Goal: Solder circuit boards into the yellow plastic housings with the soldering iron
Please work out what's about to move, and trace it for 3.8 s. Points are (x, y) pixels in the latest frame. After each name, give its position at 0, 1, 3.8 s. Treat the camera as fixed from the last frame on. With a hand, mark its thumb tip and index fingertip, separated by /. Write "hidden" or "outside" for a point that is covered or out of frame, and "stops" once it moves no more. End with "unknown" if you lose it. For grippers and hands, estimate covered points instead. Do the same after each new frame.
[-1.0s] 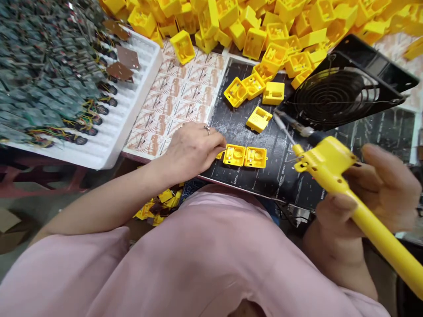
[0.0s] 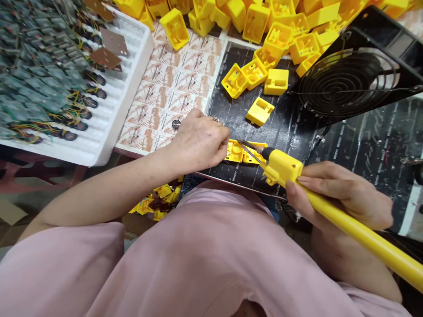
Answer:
left hand: (221, 141)/(216, 145) (220, 142)/(219, 143) (68, 9)/(81, 36)
right hand: (276, 180)/(288, 187) (284, 186)/(301, 171) unknown

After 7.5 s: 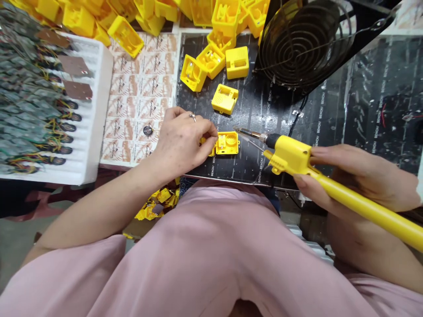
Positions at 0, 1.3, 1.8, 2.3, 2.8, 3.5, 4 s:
yellow plastic housing: hidden hidden (188, 147) (133, 185) hidden hidden hidden
yellow plastic housing: (210, 146) (210, 146) (197, 139) (141, 183) hidden hidden hidden
yellow plastic housing: (227, 143) (227, 143) (204, 146) (151, 188) hidden hidden hidden
yellow plastic housing: (225, 99) (225, 99) (225, 99) (221, 108) (220, 157) (225, 146) (227, 150)
yellow plastic housing: (193, 73) (193, 73) (193, 73) (193, 73) (193, 73) (186, 159) hidden
yellow plastic housing: (211, 60) (211, 60) (211, 60) (211, 60) (211, 60) (206, 148) (200, 140)
left hand: (213, 135)/(213, 138) (217, 136)/(215, 134) (202, 159)/(214, 125) (129, 194)/(133, 162) (162, 157)/(175, 155) (198, 164)/(202, 132) (202, 150)/(207, 123)
right hand: (289, 175)/(300, 154) (290, 188)/(315, 130) (258, 150)/(258, 117) (217, 123)/(213, 105) (228, 153)/(216, 144) (225, 155)/(221, 141) (228, 160)/(223, 147)

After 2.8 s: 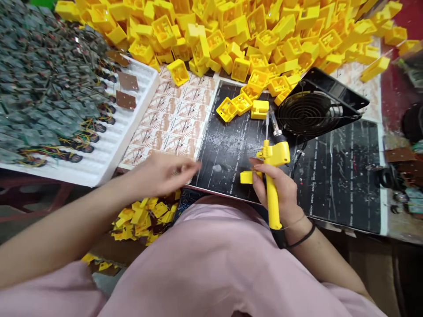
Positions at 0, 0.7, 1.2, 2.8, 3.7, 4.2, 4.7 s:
yellow plastic housing: (248, 177) (249, 169) (251, 172) (237, 173) (240, 174) stops
yellow plastic housing: (227, 110) (206, 175) hidden (210, 170) stops
yellow plastic housing: (242, 104) (226, 168) (224, 160) (230, 171) stops
small circuit board with wires: (126, 100) (126, 100) (126, 100) (162, 112) (183, 149) hidden hidden
left hand: (193, 170)/(200, 170) (217, 181)/(223, 153) (224, 169)/(232, 147) (147, 99)/(172, 102) (192, 145)/(194, 148) (201, 160)/(201, 166) (202, 158)/(196, 165)
right hand: (252, 175)/(250, 167) (247, 176)/(248, 165) (250, 181)/(249, 170) (219, 181)/(222, 158) (245, 193)/(245, 178) unknown

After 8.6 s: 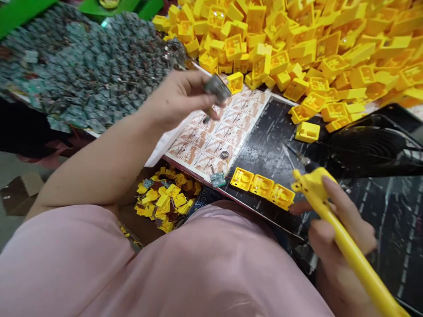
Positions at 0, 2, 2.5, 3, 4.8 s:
small circuit board with wires: (217, 89) hidden hidden hidden (236, 184)
left hand: (228, 101)/(220, 99) (247, 181)/(243, 184) (248, 182)/(242, 184) (247, 182)/(242, 184) (224, 131)/(227, 133)

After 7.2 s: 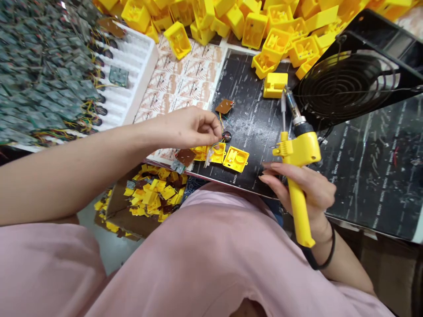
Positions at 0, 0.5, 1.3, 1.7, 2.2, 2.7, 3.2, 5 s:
left hand: (216, 139)/(217, 141) (223, 152)/(218, 150) (224, 146)/(223, 150) (226, 149)/(223, 151) (225, 148)/(220, 152) (227, 149)/(222, 151) (227, 148)/(221, 151) (221, 156)/(214, 159)
right hand: (260, 174)/(266, 167) (305, 196)/(340, 153) (290, 193)/(329, 178) (274, 194)/(285, 205) (276, 192)/(284, 203) (282, 192)/(294, 205) (283, 189)/(293, 180) (281, 151)/(283, 131)

